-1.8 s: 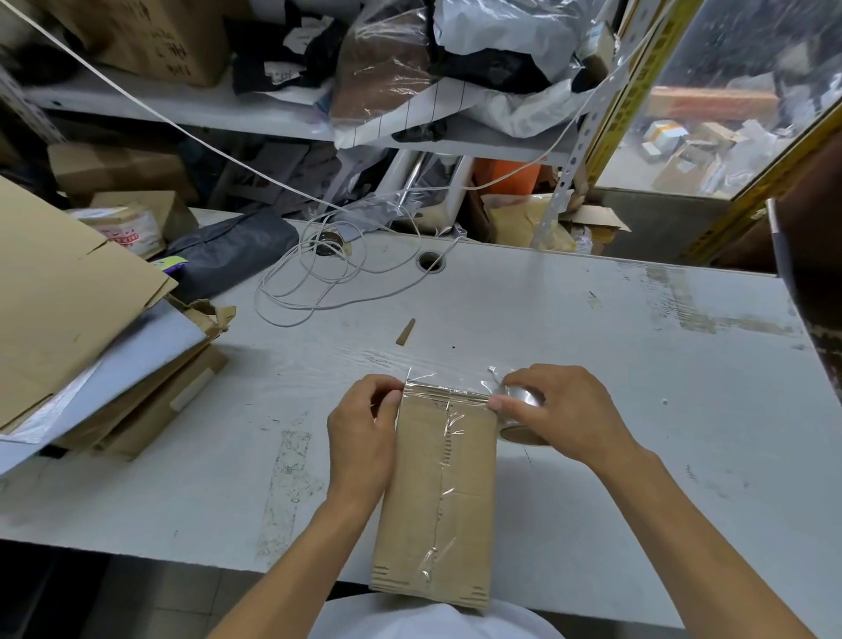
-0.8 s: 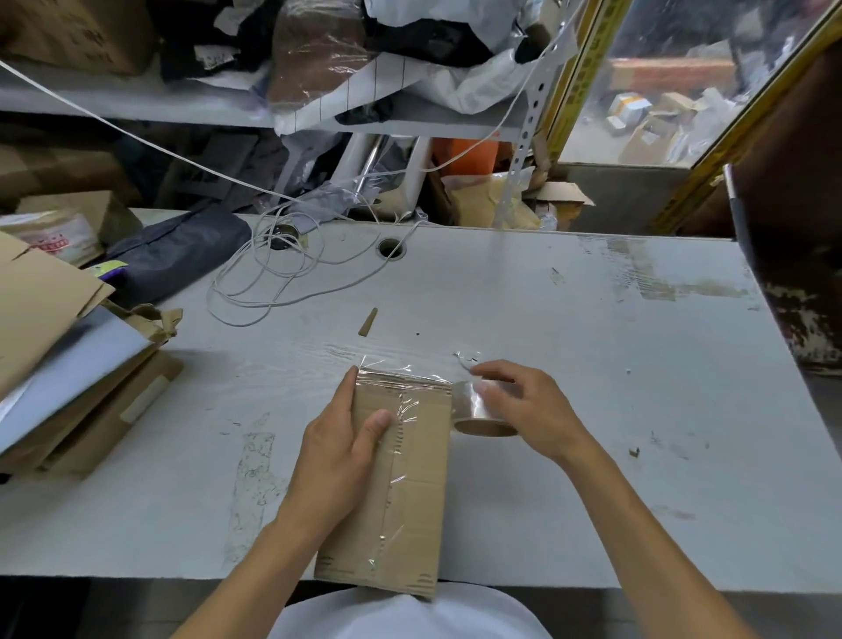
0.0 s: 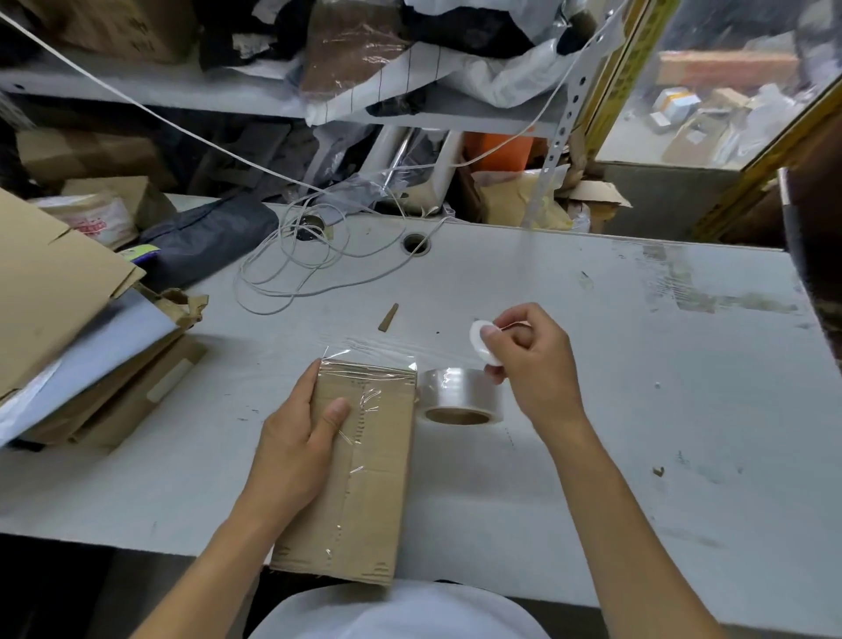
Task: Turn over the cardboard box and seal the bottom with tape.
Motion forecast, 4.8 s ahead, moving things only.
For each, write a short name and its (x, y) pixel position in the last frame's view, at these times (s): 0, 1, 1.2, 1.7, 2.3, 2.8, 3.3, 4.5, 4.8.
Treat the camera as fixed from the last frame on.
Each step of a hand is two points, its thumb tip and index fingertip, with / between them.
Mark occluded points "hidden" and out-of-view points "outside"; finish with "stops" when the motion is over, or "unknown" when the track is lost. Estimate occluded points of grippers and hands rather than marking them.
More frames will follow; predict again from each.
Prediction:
small brown cardboard box: (353, 470) (350, 473) (349, 474) (359, 478) (362, 477) (371, 495) (375, 476) stops
small white oval cutter: (485, 341) (523, 379) (527, 386) (518, 385) stops
left hand: (340, 399)/(330, 357) (341, 397)/(328, 357) (341, 397)/(326, 356) (351, 399)/(336, 360) (358, 404)/(336, 355) (362, 411)/(355, 388) (367, 383)/(348, 389) (359, 369)/(370, 383) (354, 381)/(376, 380)
right hand: (486, 327)/(496, 330) (525, 375)/(531, 377) (517, 391)/(524, 379) (415, 384)/(418, 372) (419, 386)/(428, 363) (422, 403)/(407, 390) (399, 387)/(403, 392) (398, 378)/(385, 382) (395, 372)/(384, 379)

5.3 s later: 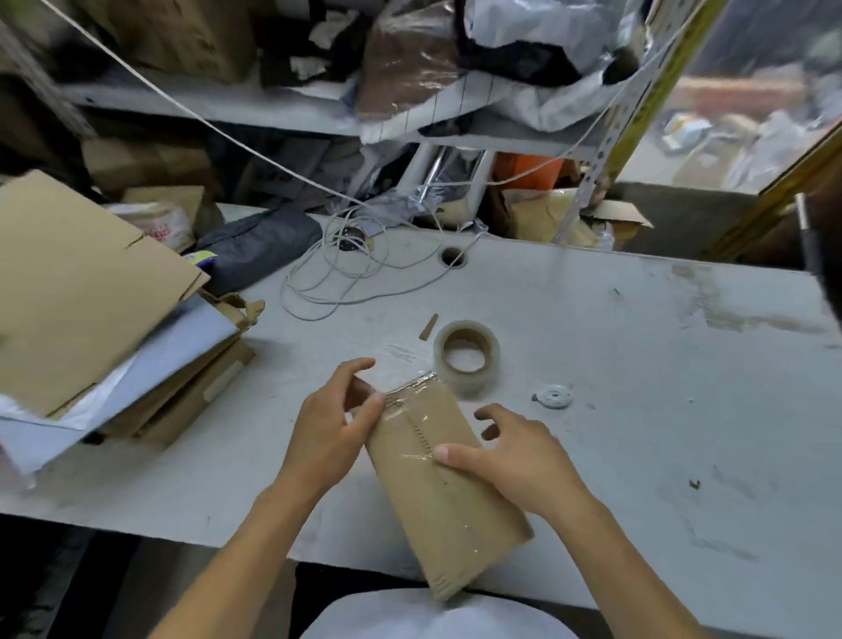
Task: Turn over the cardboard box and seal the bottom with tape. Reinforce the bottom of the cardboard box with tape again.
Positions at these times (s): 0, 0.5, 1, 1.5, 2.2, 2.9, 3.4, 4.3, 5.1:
small brown cardboard box: (445, 484) (440, 455) (466, 468) (458, 447) (449, 478) (455, 492) (453, 500) stops
roll of clear packing tape: (466, 353) (466, 353) (466, 353) (466, 353) (466, 353) (462, 337) (472, 312) (470, 334) (463, 337)
left hand: (380, 393)/(378, 359) (403, 480)/(398, 391) (453, 572)/(440, 475) (436, 541)/(428, 451) (453, 411)/(444, 373) (448, 366)/(448, 385) (459, 304)/(436, 258) (440, 322)/(440, 277) (493, 389)/(451, 278)
right hand: (431, 445)/(471, 407) (479, 410)/(516, 357) (461, 400)/(485, 381) (450, 380)/(470, 360) (450, 404)/(472, 387) (470, 351)/(467, 348) (485, 329)/(474, 319) (463, 349)/(472, 336) (462, 323)/(462, 333)

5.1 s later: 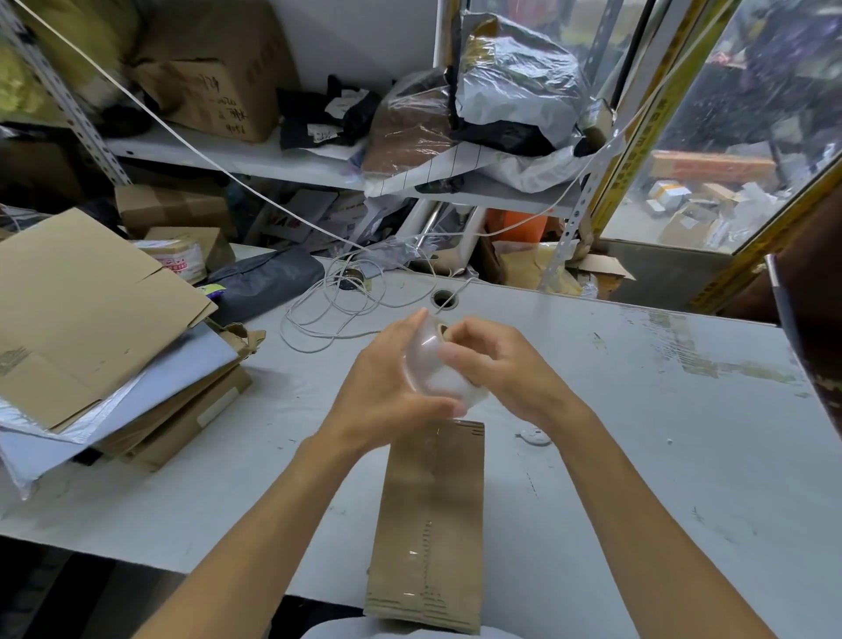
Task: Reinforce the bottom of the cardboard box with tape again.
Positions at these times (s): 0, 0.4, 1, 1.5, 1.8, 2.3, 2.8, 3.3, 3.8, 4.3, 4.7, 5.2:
roll of clear packing tape: (442, 362) (429, 356) (439, 362) (436, 357) (439, 354) (443, 363) (438, 352) (435, 337) (439, 336) (440, 344) (433, 336) (427, 321)
left hand: (466, 409)/(433, 311) (454, 397)/(415, 297) (456, 399)/(423, 299) (452, 403)/(418, 306) (458, 403)/(426, 300) (435, 350)/(438, 310) (426, 345)/(434, 345) (418, 335)/(417, 321) (422, 348)/(411, 325) (415, 352)/(404, 340) (410, 340)/(393, 333) (403, 328)/(384, 314)
right hand: (439, 347)/(441, 359) (456, 363)/(439, 350) (461, 372)/(441, 354) (454, 374)/(433, 354) (455, 371)/(433, 353) (465, 366)/(441, 357) (443, 338)/(454, 297) (426, 364)/(431, 343) (419, 367)/(435, 356) (414, 366)/(422, 345) (409, 355)/(421, 341) (404, 344)/(418, 331)

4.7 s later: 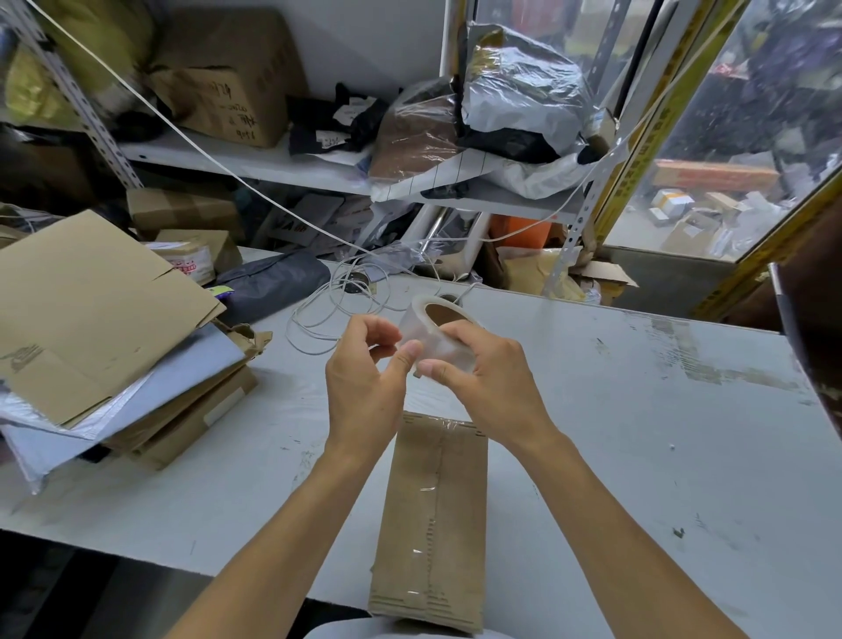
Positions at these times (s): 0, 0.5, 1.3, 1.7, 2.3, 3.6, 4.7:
roll of clear packing tape: (439, 336) (433, 322) (436, 322) (433, 323) (431, 320) (421, 318) (437, 326)
left hand: (416, 340)/(399, 333) (409, 328)/(391, 315) (391, 325)/(392, 326) (386, 325)/(389, 320) (384, 318)/(389, 315) (366, 312)/(375, 322) (384, 324)/(394, 339)
right hand: (415, 355)/(427, 341) (410, 344)/(424, 332) (411, 349)/(424, 328) (405, 345)/(420, 328) (403, 346)/(418, 329) (399, 346)/(417, 328) (411, 353)/(425, 334)

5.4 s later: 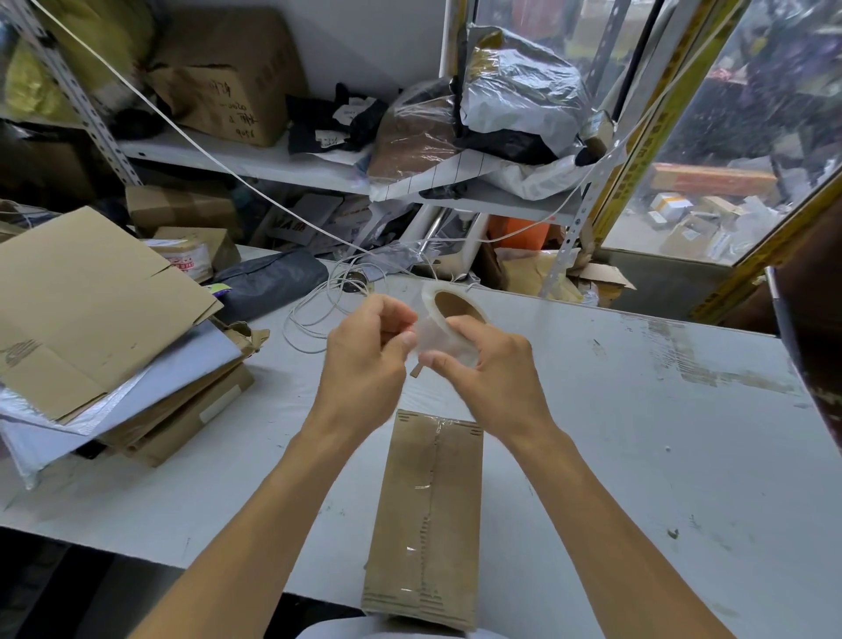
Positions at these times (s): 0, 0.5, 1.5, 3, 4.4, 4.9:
small brown cardboard box: (426, 516) (426, 516) (426, 516) (427, 516) (405, 504) (404, 505)
roll of clear packing tape: (447, 327) (458, 349) (561, 413) (515, 464) (504, 466) (504, 466)
small white oval cutter: (538, 437) (538, 437) (538, 437) hidden (512, 445) (503, 493)
left hand: (407, 328)/(416, 318) (410, 318)/(416, 326) (366, 355)/(369, 361) (392, 416)/(400, 428) (428, 456)/(417, 441) (427, 457)/(414, 442)
right hand: (416, 345)/(430, 330) (419, 354)/(455, 348) (514, 389)/(543, 402) (481, 433)/(511, 459) (487, 431)/(495, 432) (474, 483)/(482, 483)

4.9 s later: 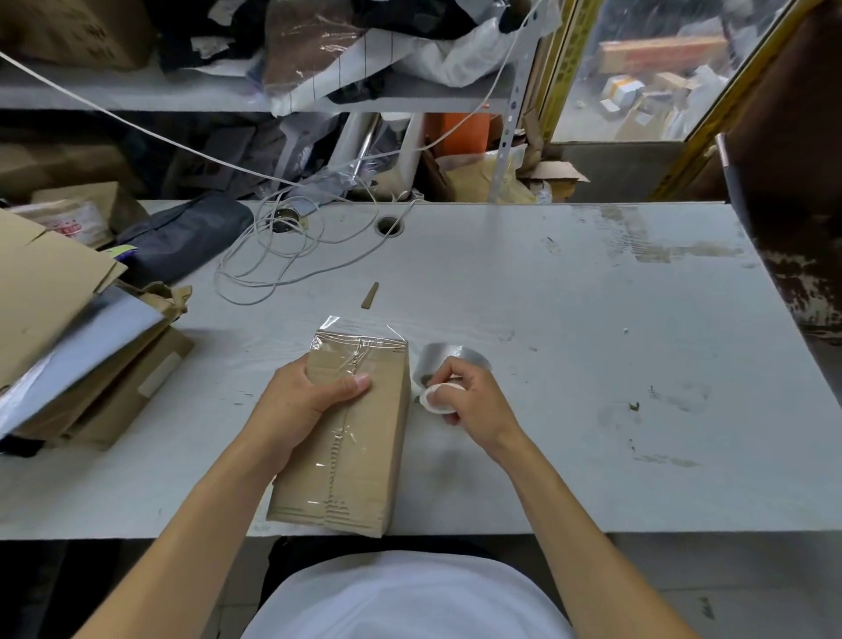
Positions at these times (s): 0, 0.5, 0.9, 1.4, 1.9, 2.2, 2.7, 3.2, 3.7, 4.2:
small brown cardboard box: (343, 432) (343, 432) (343, 433) (353, 436) (361, 434) (365, 428) (361, 414) (359, 418) (358, 421) (360, 431)
roll of clear packing tape: (447, 365) (461, 360) (429, 319) stops
small white oval cutter: (441, 398) (468, 369) (459, 385) hidden hidden hidden hidden hidden hidden hidden
left hand: (371, 382)/(361, 370) (370, 380)/(362, 369) (371, 382)/(361, 369) (366, 372)/(333, 340) (362, 372)/(329, 338) (338, 354)/(334, 342) (333, 334)/(319, 349) (332, 348)/(324, 320) (323, 347)/(346, 343) (319, 341)/(351, 356)
right hand: (430, 398)/(438, 396) (466, 367)/(458, 357) (454, 382)/(462, 381) (439, 337)/(435, 345) (405, 349)/(400, 336) (407, 348)/(393, 335) (373, 332)/(388, 340) (376, 331)/(364, 320) (362, 340)/(350, 342) (357, 340)/(373, 371)

